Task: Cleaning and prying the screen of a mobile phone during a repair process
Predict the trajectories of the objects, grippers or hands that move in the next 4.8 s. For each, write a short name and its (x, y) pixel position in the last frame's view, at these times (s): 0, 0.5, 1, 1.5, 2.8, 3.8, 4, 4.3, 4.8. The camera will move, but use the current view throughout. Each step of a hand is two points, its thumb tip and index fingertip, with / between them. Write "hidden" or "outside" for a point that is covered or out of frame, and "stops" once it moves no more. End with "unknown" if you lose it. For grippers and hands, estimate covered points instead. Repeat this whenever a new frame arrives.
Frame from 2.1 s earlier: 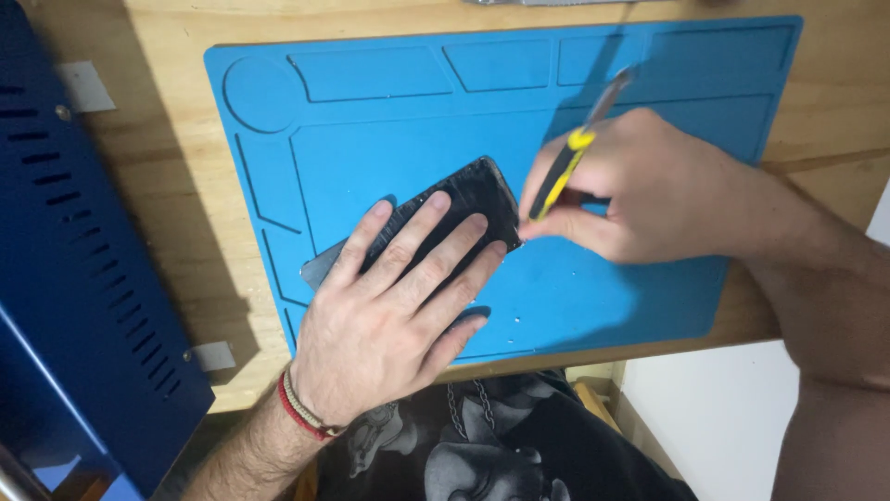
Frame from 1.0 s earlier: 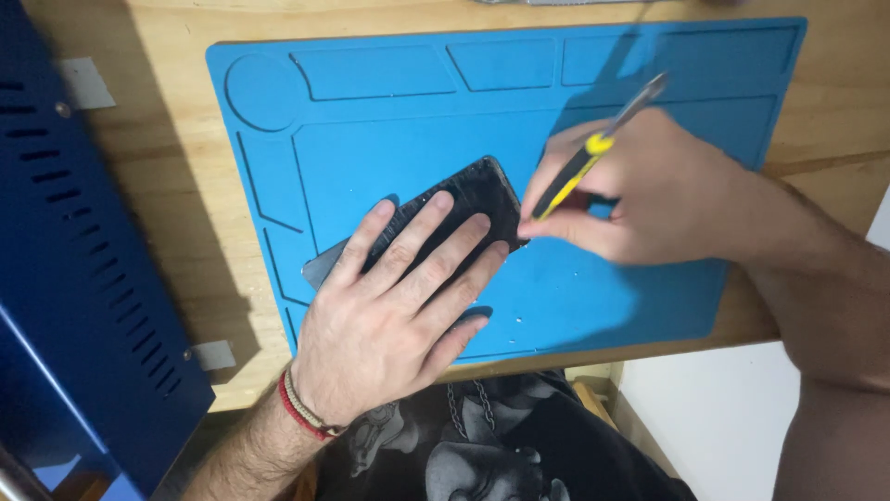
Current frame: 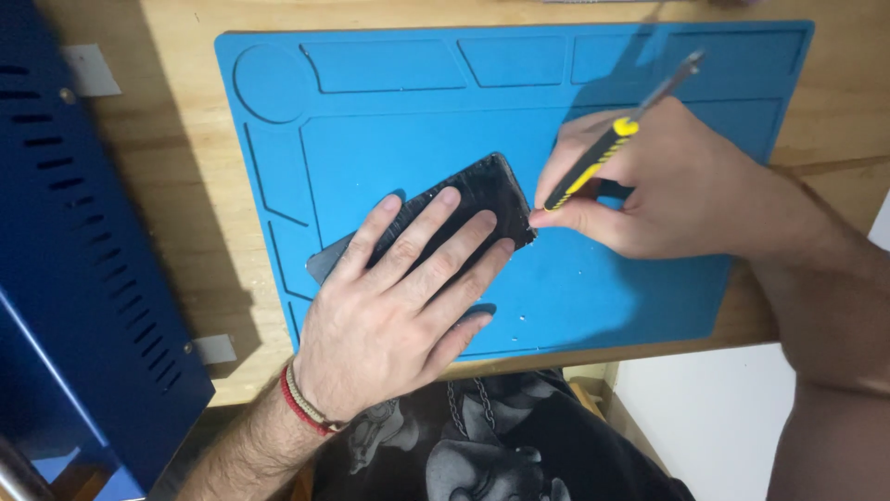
black phone screen: (423, 232) (421, 229) (421, 231) (422, 241) (434, 210) (472, 207) (475, 207) (476, 190) (476, 178)
yellow and black pry tool: (598, 160) (588, 164) (588, 162) (675, 188) (666, 144) (624, 234) (715, 150) (705, 140) (633, 143)
left hand: (493, 311)/(509, 243) (492, 310)/(509, 243) (492, 310)/(510, 244) (472, 302)/(507, 261) (520, 360)/(531, 250) (421, 224)/(398, 178) (522, 322)/(427, 193) (535, 291)/(471, 195) (469, 298)/(461, 198)
right hand: (530, 221)/(545, 216) (534, 223)/(547, 220) (528, 210)/(537, 215) (560, 203)/(559, 209) (559, 196)/(579, 190) (551, 273)/(563, 273) (586, 198)/(605, 183) (582, 173)/(603, 162) (532, 178)/(552, 169)

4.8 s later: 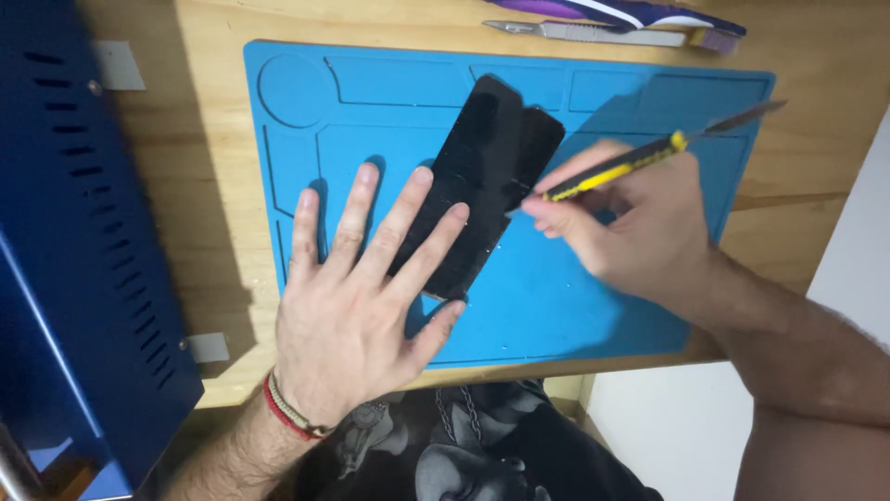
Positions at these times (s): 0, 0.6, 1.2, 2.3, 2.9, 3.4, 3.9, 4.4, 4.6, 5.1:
yellow and black pry tool: (619, 167) (649, 153) (614, 190) (632, 168) (635, 159) (621, 181) (619, 182) (623, 185) (555, 258) (567, 247)
right hand: (528, 194)/(545, 187) (533, 188)/(549, 187) (525, 208)/(538, 206) (526, 191)/(543, 193) (521, 203)/(535, 200) (516, 217)/(529, 221) (517, 219)/(528, 221) (519, 209)/(532, 211) (500, 251)/(504, 255) (490, 261)/(499, 261)

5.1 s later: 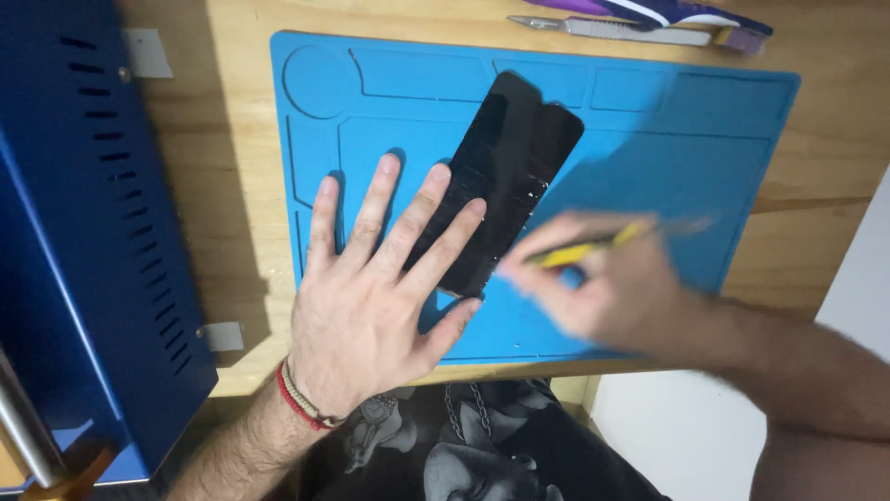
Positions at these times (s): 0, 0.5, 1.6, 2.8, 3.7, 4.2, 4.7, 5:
black phone screen: (495, 186) (492, 190) (497, 156) stops
yellow and black pry tool: (587, 246) (715, 161) (601, 219) (578, 243) (589, 240) (576, 250) (582, 225) (572, 225)
left hand: (482, 301)/(480, 204) (484, 302)/(478, 205) (469, 268)/(455, 184) stops
right hand: (508, 259)/(517, 258) (584, 177)/(601, 178) (513, 234)/(526, 229) (494, 248)/(504, 247) (499, 253)/(511, 256) (497, 256)/(508, 254) (497, 251)/(499, 247) (495, 252)/(496, 251)

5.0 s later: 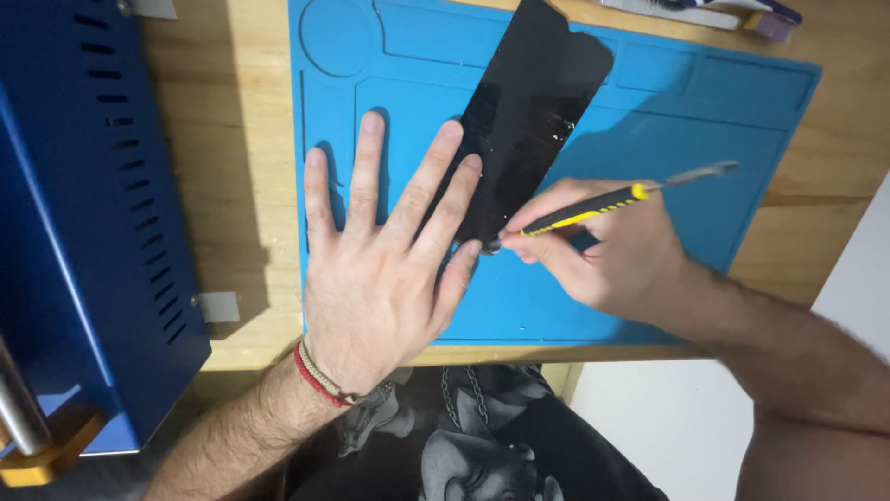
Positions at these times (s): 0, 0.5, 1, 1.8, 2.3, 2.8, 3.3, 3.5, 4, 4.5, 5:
black phone screen: (521, 129) (524, 129) (533, 178) (467, 202) (435, 194) (428, 208) stops
yellow and black pry tool: (591, 207) (655, 197) (707, 206) (743, 126) (683, 187) (586, 307) (594, 290) stops
left hand: (482, 242)/(476, 159) (484, 242)/(477, 158) (487, 301)/(515, 284) (557, 282)/(557, 186) (542, 268)/(520, 174) (529, 260)/(510, 170) stops
right hand: (510, 232)/(511, 230) (548, 192)/(559, 192) (612, 154)/(612, 158) (608, 157)/(625, 143) (573, 182)/(591, 185) (551, 266)/(550, 253) (559, 254)/(556, 235) (566, 260)/(553, 228) (560, 251)/(552, 223) (559, 250)/(551, 222) (554, 242)/(551, 218)

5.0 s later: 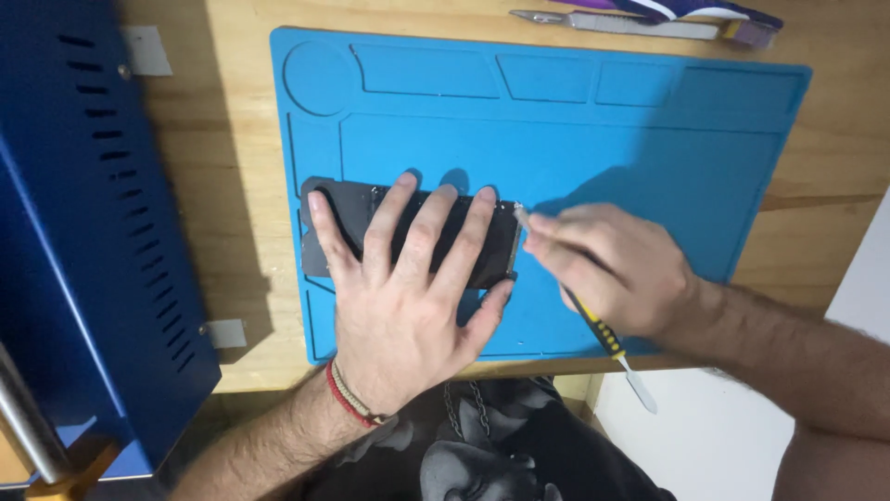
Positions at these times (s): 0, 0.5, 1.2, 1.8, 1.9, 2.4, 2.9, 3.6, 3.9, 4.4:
black phone screen: (410, 235) (408, 236) (408, 236) (428, 244) (429, 243) (428, 242) (432, 245) (406, 240) stops
yellow and black pry tool: (583, 308) (582, 311) (664, 232) (611, 186) (615, 184) (610, 191) (703, 167) (578, 324) (583, 316) (584, 309)
left hand: (514, 279)/(489, 194) (512, 279)/(488, 194) (513, 282)/(487, 195) (520, 305)/(511, 221) (520, 304)/(512, 221) (520, 305)/(511, 222) (530, 317)/(512, 220) (520, 285)/(474, 196) stops
right hand: (542, 257)/(536, 235) (547, 269)/(533, 239) (568, 187)/(566, 210) (540, 222)/(550, 229) (540, 225)/(549, 233) (542, 229)/(551, 233) (583, 202)/(599, 188) (543, 268)/(528, 245) (543, 265)/(527, 232) (539, 257)/(524, 228)

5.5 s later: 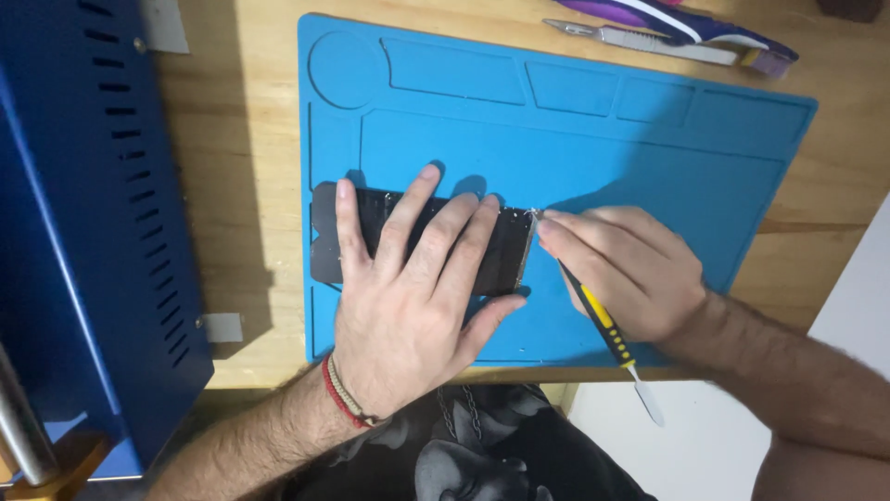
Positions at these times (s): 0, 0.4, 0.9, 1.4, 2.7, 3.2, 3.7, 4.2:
black phone screen: (421, 242) (418, 241) (416, 240) (418, 241) (444, 277) stops
yellow and black pry tool: (598, 312) (602, 346) (598, 335) (601, 321) (861, 266) (581, 231) (566, 233) (566, 233)
small clear bottle with green label: hidden hidden hidden hidden outside outside outside (666, 417)
left hand: (532, 293)/(491, 202) (529, 296)/(490, 203) (531, 295)/(490, 203) (532, 296)/(490, 202) (548, 385)/(521, 377) (490, 249)/(485, 170) outside outside
right hand: (559, 259)/(546, 235) (550, 281)/(540, 257) (553, 278)/(540, 249) (550, 265)/(543, 245) (713, 227)/(691, 227) (677, 147)/(622, 144) (605, 254)/(613, 219) (692, 471)/(575, 325)

